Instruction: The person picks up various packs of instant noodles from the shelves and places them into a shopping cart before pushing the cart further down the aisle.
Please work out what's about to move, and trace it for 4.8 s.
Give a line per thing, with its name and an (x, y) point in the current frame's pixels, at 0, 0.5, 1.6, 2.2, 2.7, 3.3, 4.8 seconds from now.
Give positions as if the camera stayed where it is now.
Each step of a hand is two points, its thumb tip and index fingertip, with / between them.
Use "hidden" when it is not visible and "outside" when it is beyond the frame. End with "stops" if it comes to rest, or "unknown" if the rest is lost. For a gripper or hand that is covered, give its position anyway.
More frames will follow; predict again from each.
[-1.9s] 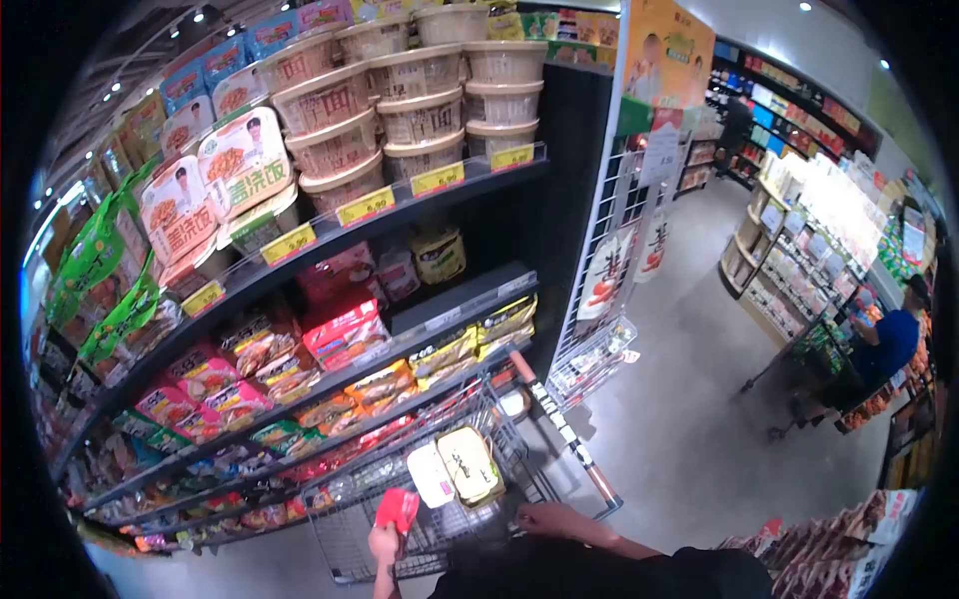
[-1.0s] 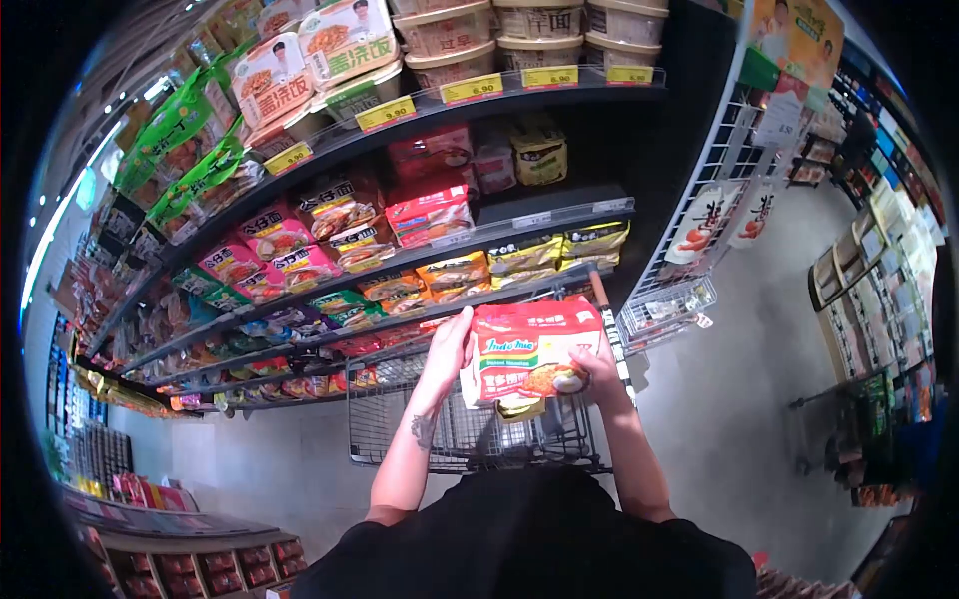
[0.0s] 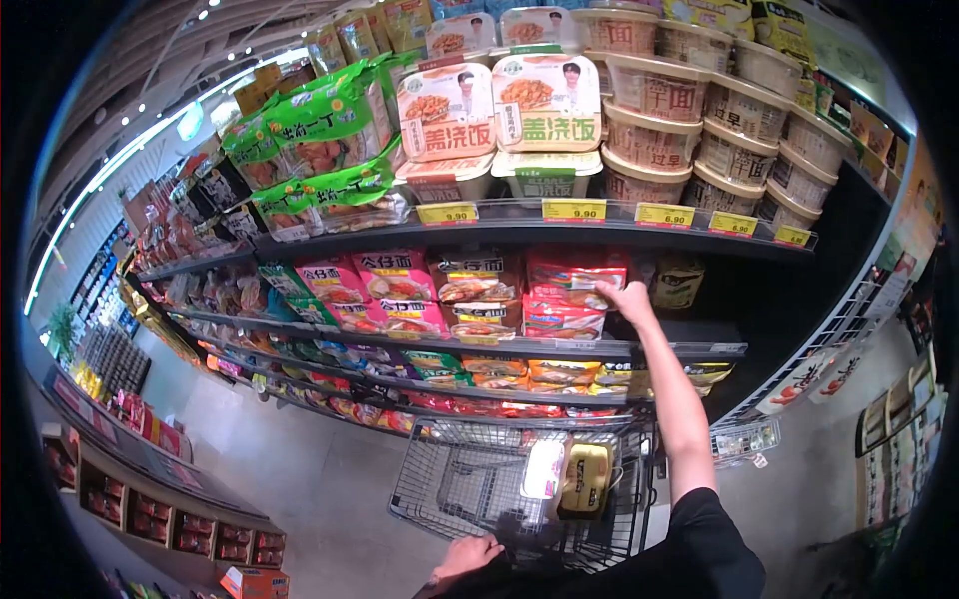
white instant noodle multipack: (542, 467) (542, 467) (542, 467) (542, 467) (544, 462) (539, 466) (687, 508)
metal shopping cart: (524, 482) (524, 482) (524, 482) (524, 482) (524, 482) (552, 485) (600, 513)
left hand: (502, 548)/(491, 548) (501, 532)/(494, 528) (551, 331)/(541, 318) (538, 462)/(532, 460) (544, 494)/(547, 502) (531, 484)/(534, 492) (686, 519)/(679, 539)
right hand: (596, 288)/(606, 275) (614, 278)/(619, 260) (599, 277)/(596, 272) (635, 415)/(650, 392) (668, 556)/(688, 542) (684, 523)/(679, 537) (731, 492)/(713, 500)

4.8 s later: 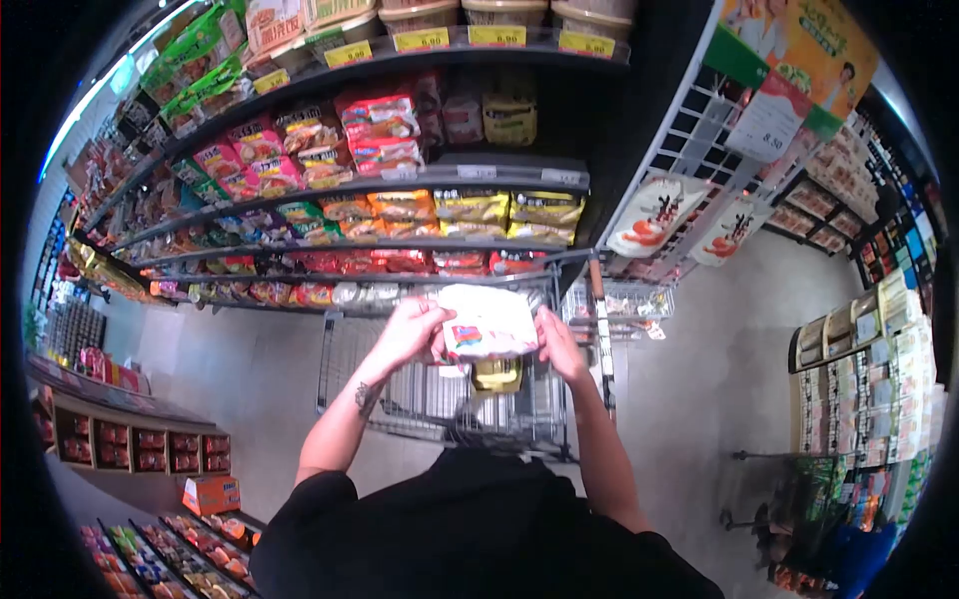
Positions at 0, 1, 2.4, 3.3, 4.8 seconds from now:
white instant noodle multipack: (487, 322) (484, 137) (459, 149) stops
white instant noodle multipack: hidden (459, 342) (459, 342) (462, 337) (515, 362)
left hand: (449, 311)/(442, 335) (438, 137)/(431, 134) (455, 362)/(457, 377) (466, 349)/(475, 363) (469, 336)/(472, 354)
right hand: (545, 313)/(530, 323) (528, 130)/(521, 136) (532, 393)/(529, 401) (575, 502)/(572, 503) (566, 368)/(557, 381)

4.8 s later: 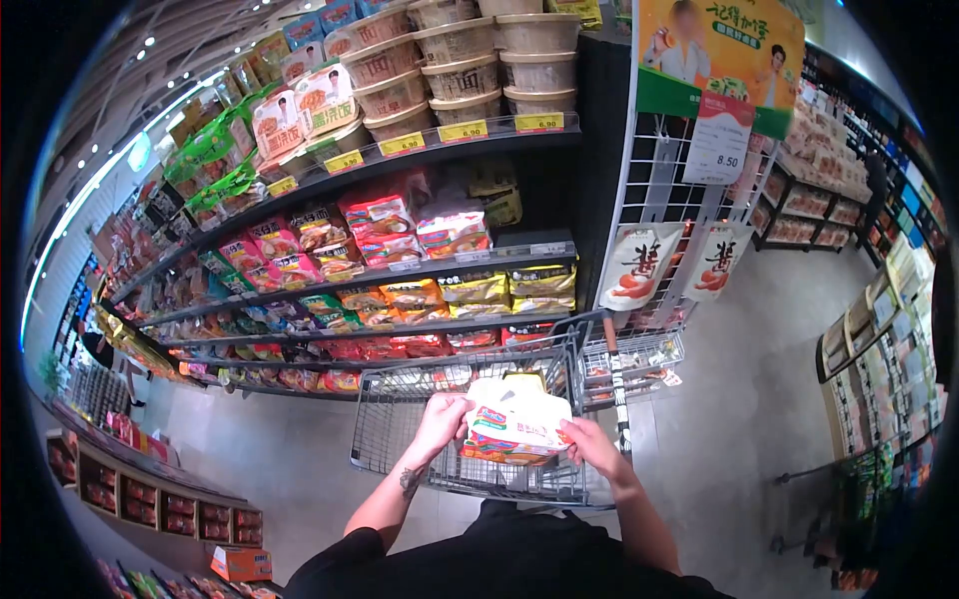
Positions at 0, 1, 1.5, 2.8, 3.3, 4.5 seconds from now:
white instant noodle multipack: (514, 421) (464, 200) (456, 202) (453, 203) (444, 197) (444, 197)
left hand: (469, 401)/(473, 417) (402, 282)/(405, 294) (416, 441)/(417, 447) (393, 432)/(394, 438) (440, 421)/(438, 424) (512, 401)/(510, 404)
right hand: (564, 421)/(559, 435) (500, 176)/(495, 182) (487, 171)/(482, 179) (438, 208)/(455, 182) (454, 235)/(454, 207) (645, 539)/(644, 535)

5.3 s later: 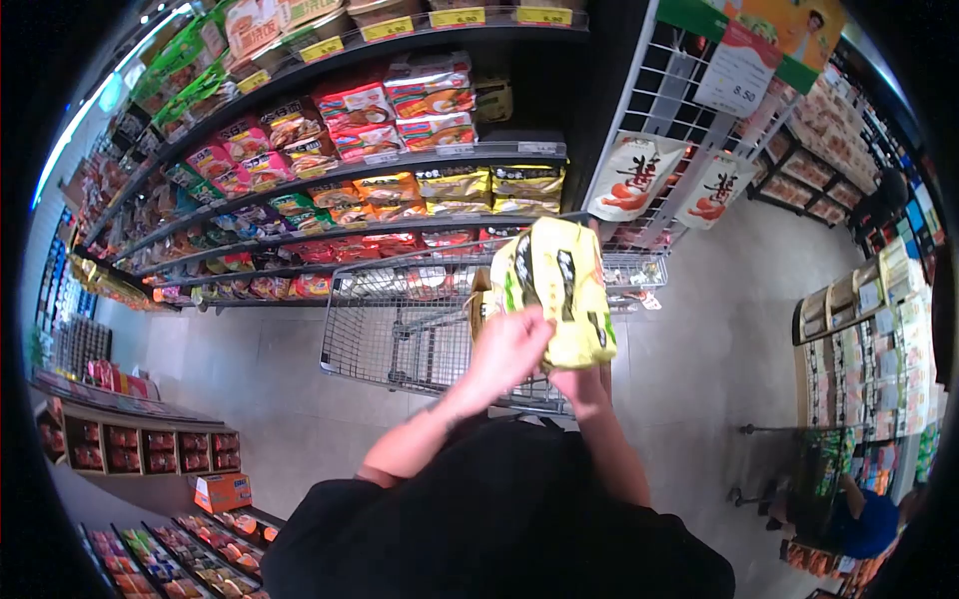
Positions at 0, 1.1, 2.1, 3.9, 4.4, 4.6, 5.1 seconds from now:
yellow instant noodle multipack: (554, 292) (531, 177) (526, 107) (511, 116) stops
left hand: (547, 318)/(541, 338) (484, 201)/(473, 183) (437, 334)/(440, 332) (476, 317)/(478, 319) (486, 341)/(481, 343) (483, 338)/(474, 338) (480, 319)/(479, 318)
right hand: (586, 329)/(550, 316) (569, 204)/(552, 198) (568, 99)/(542, 101) (550, 231)/(553, 214) (623, 498)/(621, 496) (615, 496)/(613, 493) (647, 545)/(645, 541)

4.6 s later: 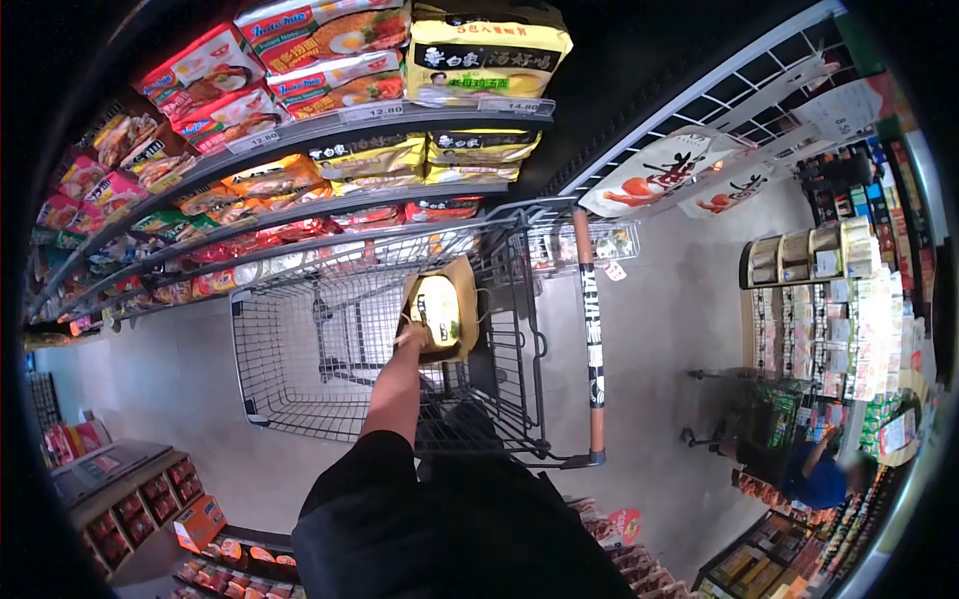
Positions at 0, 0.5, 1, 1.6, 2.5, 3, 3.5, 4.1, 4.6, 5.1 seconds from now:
yellow instant noodle multipack: (437, 310) (434, 317) (450, 331) (537, 392) (572, 25) outside (518, 4) (515, 1) outside outside
brown paper bag: (444, 310) (436, 311) (436, 345) (418, 324) stops
left hand: (423, 331)/(412, 330) (423, 329)/(421, 323) (436, 324)/(422, 329) (549, 477)/(530, 475) (498, 13)/outside outside outside outside outside outside
right hand: (601, 509)/(599, 505) (629, 534)/(627, 531) (623, 462)/(619, 453) (574, 408)/(525, 387) (665, 71)/(600, 36) outside outside (595, 9)/(560, 3) (596, 21)/(556, 31) (536, 285)/(536, 264)

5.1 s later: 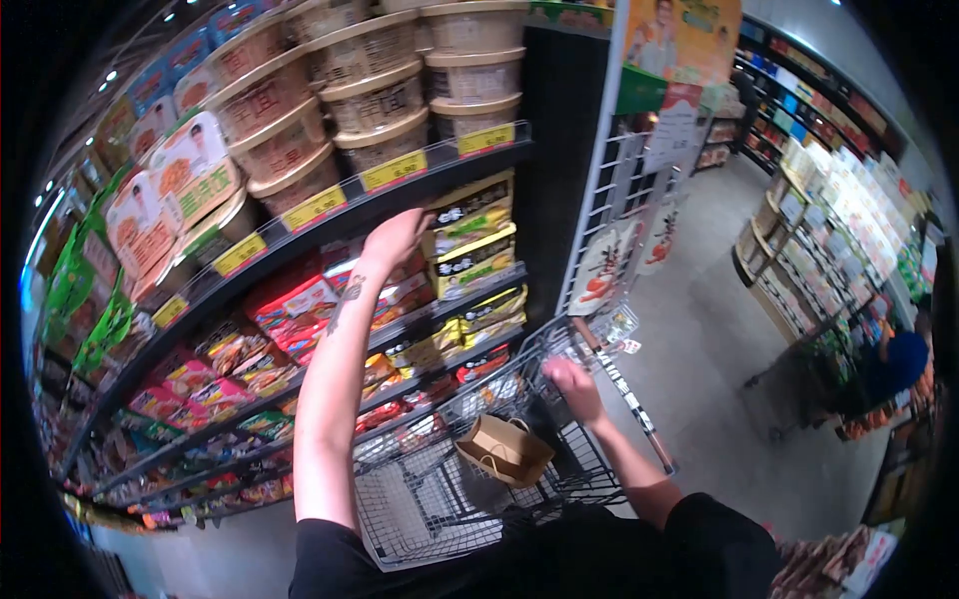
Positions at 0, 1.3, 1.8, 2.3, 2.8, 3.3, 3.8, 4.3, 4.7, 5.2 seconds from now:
metal shopping cart: (487, 457) hidden hidden (464, 497) (428, 519) (396, 523) (364, 530) (331, 535) (315, 542) (296, 548)

